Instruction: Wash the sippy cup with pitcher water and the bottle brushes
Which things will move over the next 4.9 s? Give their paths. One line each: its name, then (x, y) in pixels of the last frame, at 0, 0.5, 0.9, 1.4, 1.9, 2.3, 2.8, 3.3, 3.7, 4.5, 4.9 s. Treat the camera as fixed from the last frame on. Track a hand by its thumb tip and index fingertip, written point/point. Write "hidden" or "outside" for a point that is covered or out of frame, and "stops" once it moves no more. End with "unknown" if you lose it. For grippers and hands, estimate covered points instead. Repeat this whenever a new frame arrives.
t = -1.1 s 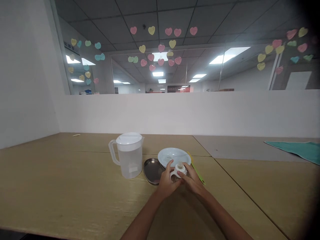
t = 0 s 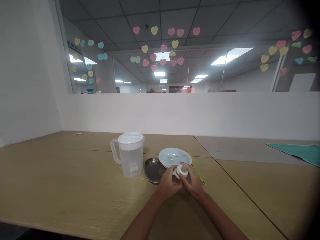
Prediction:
white screw collar: (182, 171) (199, 161) (204, 160) (204, 160) (203, 158) (197, 162) (192, 164) (188, 160) (179, 159) (176, 157) (180, 152)
clear silicone nipple: (184, 167) (200, 166) (204, 164) (202, 164) (200, 164) (198, 164) (193, 165) (188, 161) hidden hidden hidden
weighted straw with disc: hidden hidden (188, 161) (187, 157) (185, 157) (182, 158) hidden hidden hidden hidden hidden
right hand: (181, 175)/(180, 165) (193, 163)/(202, 159) (197, 157)/(208, 159) (199, 157)/(208, 159) (199, 158)/(207, 158) (190, 160)/(199, 160) (189, 165)/(191, 159) (187, 162)/(188, 156) (179, 163)/(178, 159) (174, 159)/(175, 158) (176, 153)/(178, 151)

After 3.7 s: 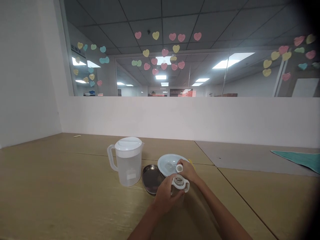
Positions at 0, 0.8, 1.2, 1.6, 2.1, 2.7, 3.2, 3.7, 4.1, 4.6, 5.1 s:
translucent plastic pitcher: (129, 162) (129, 162) (129, 162) (129, 162) (129, 162) (129, 161) (133, 157) (146, 160) (148, 160) (150, 160) (153, 154)
white screw collar: (179, 168) (176, 165) (180, 160) (178, 159) (182, 164) (182, 170) stops
left hand: (182, 192)/(178, 176) (183, 191)/(179, 176) (183, 192)/(179, 175) (183, 192)/(179, 175) (182, 193)/(173, 170) (140, 165)/(119, 165) (140, 166)/(120, 162) (149, 170)/(142, 159) (149, 172)/(149, 160) (149, 171)/(151, 160) (153, 170)/(140, 160)
right hand: (180, 172)/(178, 166) (174, 167)/(175, 166) (176, 161)/(179, 159) (177, 161)/(180, 161) (183, 166)/(182, 160) (188, 171)/(178, 167) (186, 171)/(184, 164) (195, 171)/(192, 170) (188, 179)/(183, 179) stops

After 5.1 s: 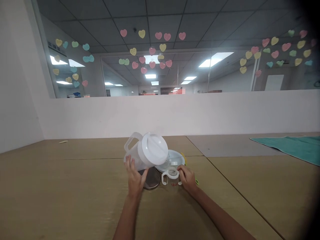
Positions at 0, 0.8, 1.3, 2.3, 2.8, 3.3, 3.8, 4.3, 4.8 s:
translucent plastic pitcher: (146, 151) (149, 156) (150, 157) (124, 155) (124, 158) (123, 161) stops
yellow sponge brush with green handle: (189, 167) (189, 167) (189, 167) (189, 167) (189, 167) (189, 167) (189, 163) (191, 162) (196, 161)
left hand: (147, 166)/(134, 158) (146, 168)/(143, 160) (146, 169)/(143, 161) (135, 163)/(115, 162) (134, 164)/(114, 163) (142, 165)/(131, 158) (165, 165)/(167, 166) (167, 167)/(165, 168) (160, 166)/(160, 161)
right hand: (181, 169)/(178, 172) (181, 169)/(178, 172) (181, 169)/(177, 171) (181, 169)/(177, 171) (180, 169)/(177, 171) (192, 162)/(188, 161) (189, 171)/(189, 170) (190, 170)/(190, 167) unknown

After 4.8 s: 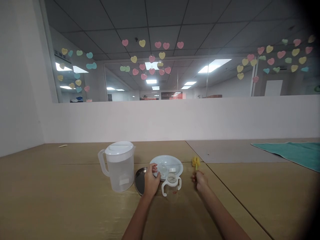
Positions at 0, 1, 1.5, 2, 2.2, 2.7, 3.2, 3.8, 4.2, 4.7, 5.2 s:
clear dome cap: (163, 169) (163, 169) (163, 169) (163, 169) (163, 169) (163, 169) (163, 169) (163, 169) (156, 171) (150, 169) (147, 168)
weighted straw with disc: (155, 173) hidden hidden (151, 164) (149, 167) (146, 163) (145, 166) (145, 174) (139, 175) hidden hidden
yellow sponge brush with green handle: (191, 168) (200, 165) (187, 165) (170, 165) (163, 165) (168, 160) (175, 162) (171, 168) (171, 170) (175, 160) (174, 162)
left hand: (158, 173)/(158, 167) (155, 177)/(161, 176) (157, 174)/(160, 173) (154, 167)/(154, 166) (152, 167)/(152, 165) (149, 165)/(150, 164) (145, 166)/(145, 166) (147, 172)/(144, 167) (156, 173)/(157, 170) (153, 169)/(156, 168) (153, 166)/(146, 160)

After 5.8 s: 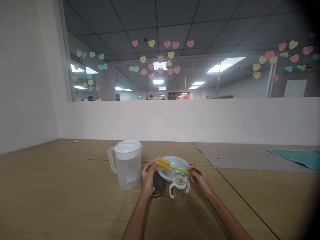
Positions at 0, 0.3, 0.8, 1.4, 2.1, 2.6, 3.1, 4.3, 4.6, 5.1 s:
clear dome cap: (154, 166) (158, 171) (150, 168) (153, 173) (153, 174) (154, 172) (153, 168) stops
yellow sponge brush with green handle: (174, 168) (173, 175) (183, 166) (186, 166) (186, 164) (190, 160) (195, 169) (191, 170) (190, 170) (187, 170)
left hand: (155, 162)/(154, 159) (163, 167)/(162, 163) (155, 167)/(148, 160) (153, 176)/(150, 165) (153, 179)/(153, 175) (153, 176)/(154, 171) (160, 173)/(163, 172) (167, 176)/(168, 175) stops
right hand: (189, 169)/(189, 171) (189, 171)/(189, 172) (199, 170)/(198, 170) (202, 171)/(202, 170) (201, 170)/(201, 169) (202, 167)/(204, 165) (211, 163)/(205, 166) (202, 162)/(197, 168) (205, 161)/(199, 167) (206, 160)/(200, 165)

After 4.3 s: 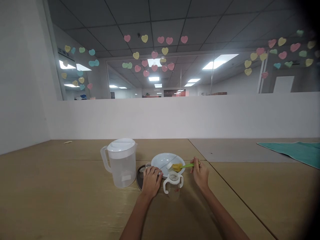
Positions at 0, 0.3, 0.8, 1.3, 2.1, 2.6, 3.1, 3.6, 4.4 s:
clear silicone nipple: hidden hidden hidden hidden hidden (155, 166) (156, 164) (143, 166) (148, 168)
yellow sponge brush with green handle: (184, 167) (183, 167) (181, 166) (175, 168) (175, 169) (176, 164) (179, 165) stops
left hand: (161, 173)/(163, 172) (161, 174)/(163, 172) (162, 175)/(163, 171) (162, 174)/(162, 171) (163, 166)/(162, 170) (158, 165)/(160, 166) (156, 163)/(157, 160) (148, 167)/(149, 165) (150, 177)/(151, 174)
right hand: (195, 158)/(190, 164) (197, 157)/(192, 163) (198, 156)/(193, 161) (183, 164)/(180, 166) (188, 160)/(184, 165) (196, 158)/(191, 163) unknown

